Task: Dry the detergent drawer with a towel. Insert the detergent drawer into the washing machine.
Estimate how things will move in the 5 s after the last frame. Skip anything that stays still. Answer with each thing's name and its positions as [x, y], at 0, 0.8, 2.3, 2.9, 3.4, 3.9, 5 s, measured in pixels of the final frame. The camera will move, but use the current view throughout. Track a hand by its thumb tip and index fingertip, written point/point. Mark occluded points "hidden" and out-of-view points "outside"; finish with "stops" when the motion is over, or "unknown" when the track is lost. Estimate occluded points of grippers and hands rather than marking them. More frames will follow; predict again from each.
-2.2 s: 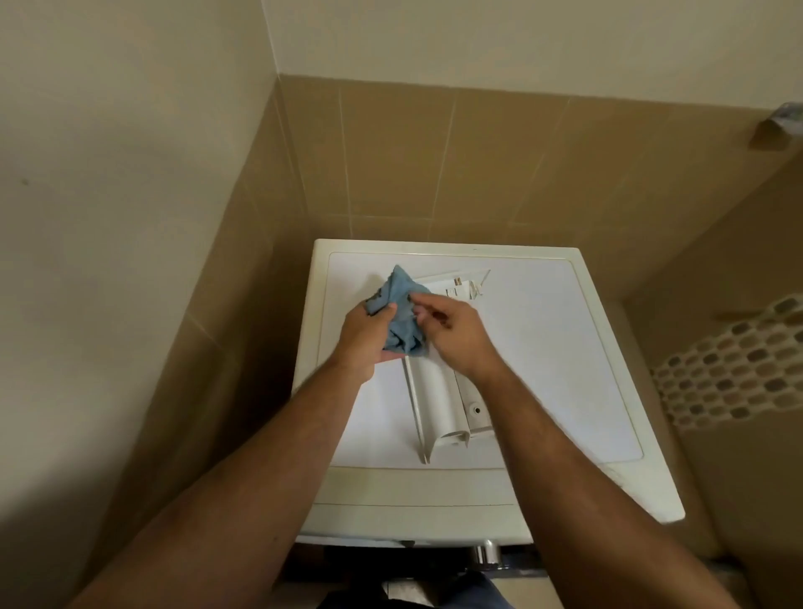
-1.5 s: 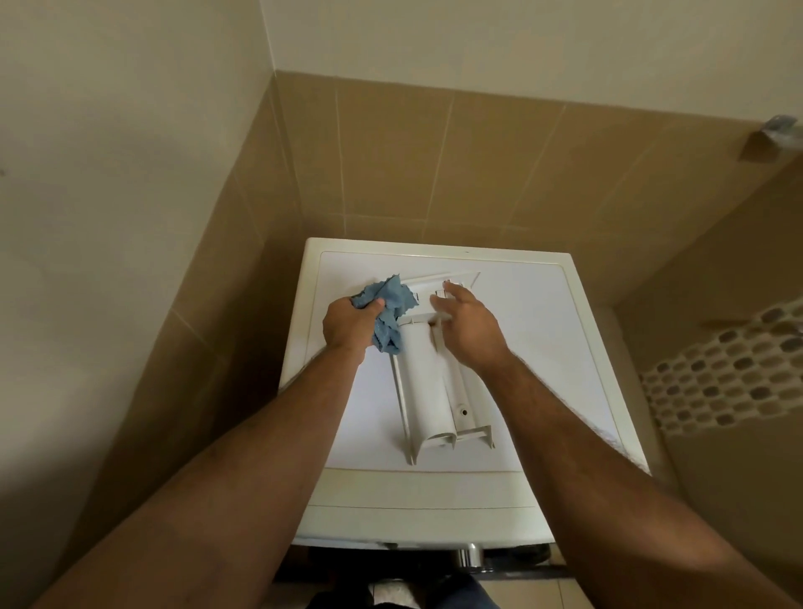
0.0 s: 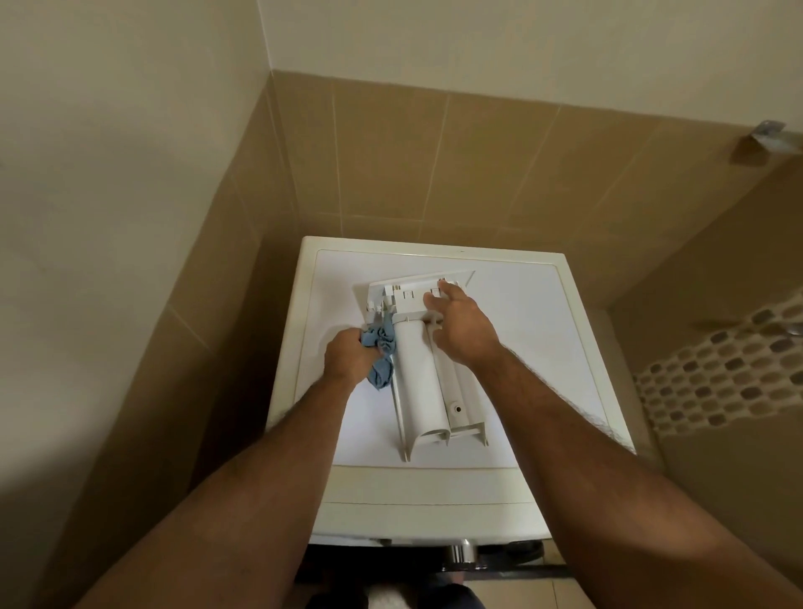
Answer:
blue towel: [380, 348] [388, 352] [406, 355] [451, 366] [476, 379] [477, 377] [478, 369]
white detergent drawer: [424, 367] [435, 370] [426, 361] [435, 366] [434, 367] [433, 368] [398, 362]
left hand: [382, 350]/[373, 349] [385, 351]/[377, 340] [379, 348]/[376, 333] [400, 338]/[389, 337] [427, 355]/[399, 347] [440, 366]/[401, 349] [311, 346]/[366, 346]
right hand: [442, 324]/[429, 300] [461, 331]/[454, 305] [408, 380]/[406, 344] [469, 372]/[463, 365] [478, 380]/[482, 372] [464, 380]/[471, 369] [476, 383]/[473, 356]

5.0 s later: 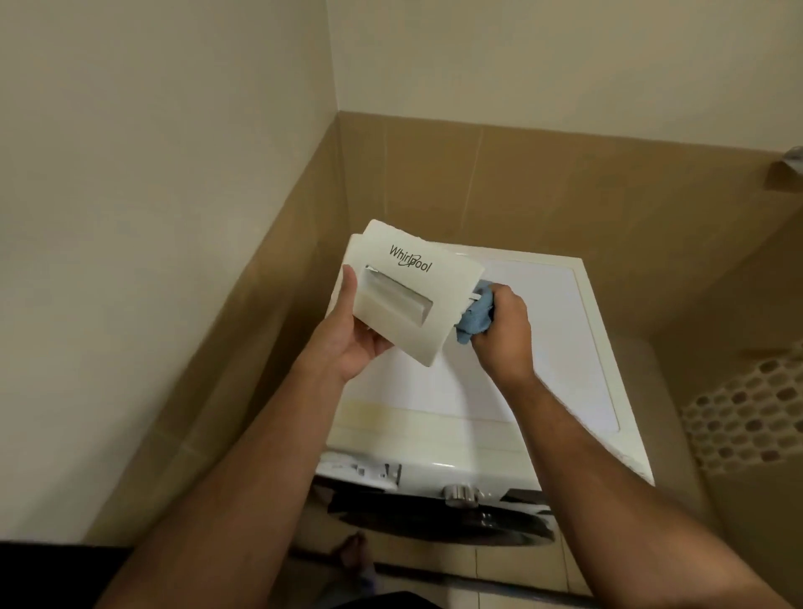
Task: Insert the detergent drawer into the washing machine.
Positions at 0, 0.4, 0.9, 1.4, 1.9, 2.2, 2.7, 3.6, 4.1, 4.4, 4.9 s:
blue towel: [477, 311] [516, 393] [502, 478] outside outside [438, 559] [440, 431] [425, 433] [425, 434] [424, 436] [427, 425]
white detergent drawer: [412, 291] [417, 383] [380, 459] [298, 553] [290, 567] [302, 571] [305, 601] [322, 574] [324, 553] [329, 533] [338, 519]
left hand: [349, 267]/[389, 284] [392, 399]/[377, 372] [358, 466]/[345, 426] [253, 577]/[280, 566] outside/[244, 603] outside outside outside [300, 592]/[284, 573] [297, 564]/[296, 549] [315, 545]/[300, 538]
right hand: [475, 322]/[473, 300] [505, 377]/[500, 367] [468, 489]/[475, 478] outside outside/[393, 601] [424, 567]/[427, 546] [442, 431]/[457, 410] [425, 453]/[435, 420] [422, 457]/[434, 420] [421, 457]/[435, 421] [418, 447]/[434, 410]

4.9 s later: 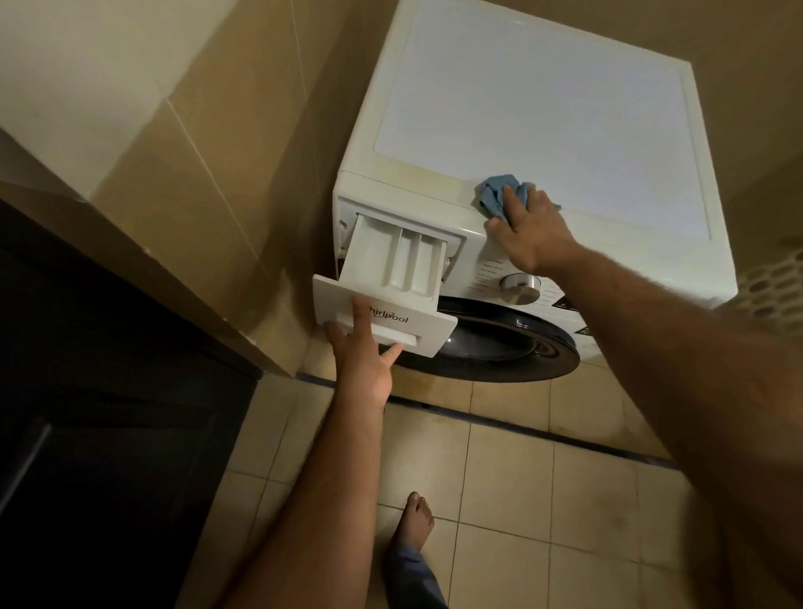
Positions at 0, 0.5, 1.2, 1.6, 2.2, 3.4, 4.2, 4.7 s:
blue towel: [502, 197] [501, 196] [502, 198] [501, 199] [502, 199] [502, 200] [495, 213] [462, 199]
white detergent drawer: [389, 286] [398, 250] [400, 244] [400, 254] [386, 293] [400, 244] stops
left hand: [367, 300]/[341, 306] [383, 224]/[366, 242] [357, 227]/[389, 237] [380, 232]/[392, 244] [356, 317]/[369, 319] [382, 221]/[393, 236] [432, 203]/[431, 222] [355, 233]/[363, 244]
right hand: [491, 217]/[510, 186] [492, 218]/[510, 185] [490, 221]/[510, 185] [488, 223]/[509, 186] [487, 225]/[508, 188] [491, 222]/[510, 186] [517, 222]/[501, 204] [472, 193]/[457, 174]

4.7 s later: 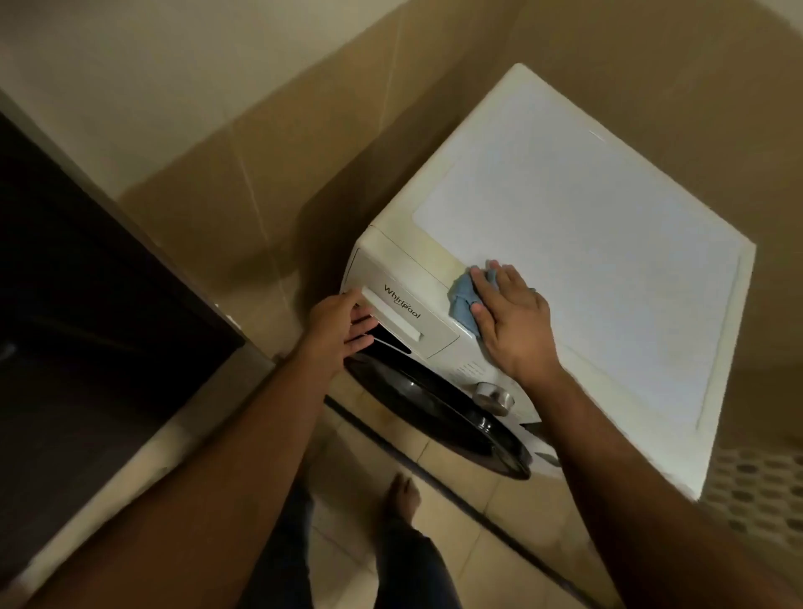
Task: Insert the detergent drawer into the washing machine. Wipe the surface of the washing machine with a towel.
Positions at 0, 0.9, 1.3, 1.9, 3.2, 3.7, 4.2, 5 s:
blue towel: [469, 299] [436, 322] [403, 299] [353, 262] [358, 311] [425, 359] [405, 353] [399, 323]
left hand: [359, 287]/[365, 296] [386, 358]/[375, 320] [364, 391]/[358, 344] [367, 368]/[356, 335] [381, 373]/[360, 341] [392, 352]/[367, 336] [410, 352]/[371, 335] [416, 363]/[379, 344]
right hand: [479, 300]/[476, 272] [442, 339]/[424, 297] [410, 319]/[382, 281] [363, 283]/[335, 247] [368, 331]/[341, 305] [426, 367]/[399, 344] [411, 368]/[382, 341] [413, 334]/[383, 306]

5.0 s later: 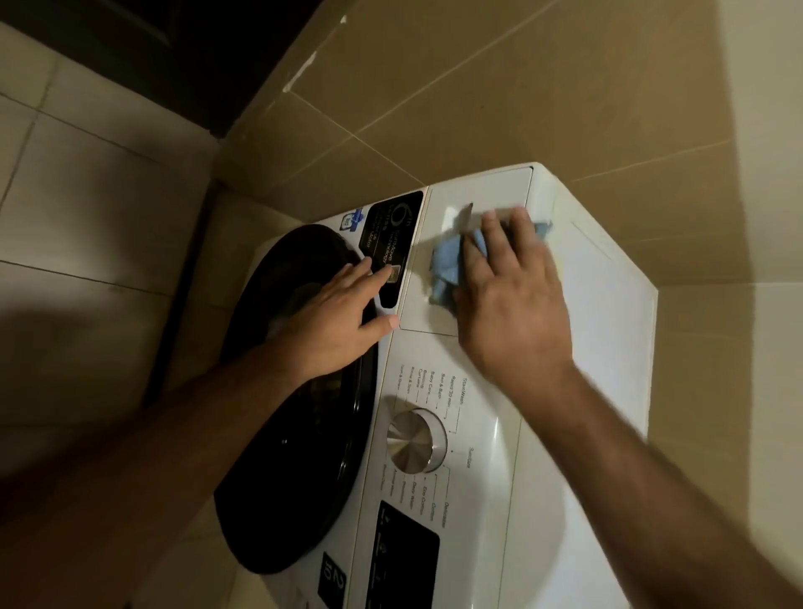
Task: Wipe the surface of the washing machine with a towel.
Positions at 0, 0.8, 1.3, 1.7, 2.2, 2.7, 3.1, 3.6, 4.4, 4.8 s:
blue towel: [459, 260] [544, 180] [518, 357] [484, 548] [481, 397] [469, 328] [416, 383] [426, 513] [419, 512] [444, 530]
left hand: [397, 314]/[390, 257] [436, 293]/[416, 245] [450, 341]/[430, 302] [443, 431]/[421, 375] [393, 427]/[387, 374] [329, 416]/[330, 362] [269, 405]/[278, 359] [289, 445]/[304, 365] [319, 459]/[320, 379] [340, 495]/[335, 387]
right hand: [454, 285]/[473, 228] [546, 187]/[560, 159] [516, 375]/[542, 328] [464, 573]/[511, 506] [450, 433]/[476, 372] [392, 392]/[399, 331] [343, 482]/[361, 407] [443, 547]/[445, 500] [355, 575]/[350, 513] [433, 571]/[455, 507]

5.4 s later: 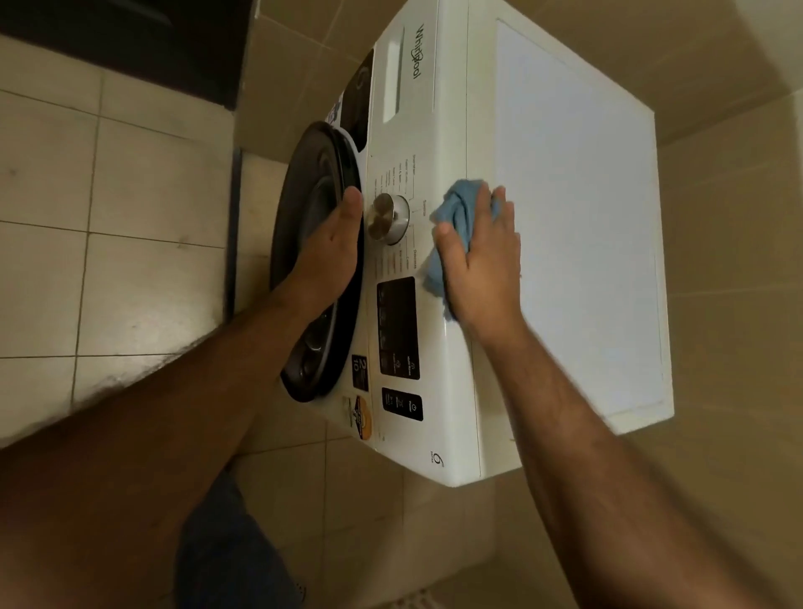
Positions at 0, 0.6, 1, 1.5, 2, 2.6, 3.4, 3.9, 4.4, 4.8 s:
blue towel: [455, 229] [457, 257] [458, 438] [425, 331] [444, 284] [396, 355] [406, 407] [430, 414] [487, 395] [519, 390]
left hand: [352, 191]/[364, 193] [376, 246]/[387, 237] [347, 294]/[359, 280] [348, 315]/[360, 301] [303, 299]/[315, 287] [295, 330]/[309, 309] [335, 361]/[318, 327] [339, 407]/[317, 360] [381, 409]/[359, 359] [435, 393]/[408, 321]
right hand: [445, 220]/[485, 184] [448, 250]/[494, 215] [441, 441]/[493, 391] [409, 362]/[431, 301] [394, 314]/[391, 295] [353, 405]/[345, 357] [364, 461]/[351, 419] [410, 451]/[414, 404] [476, 402]/[504, 360] [515, 398]/[531, 366]

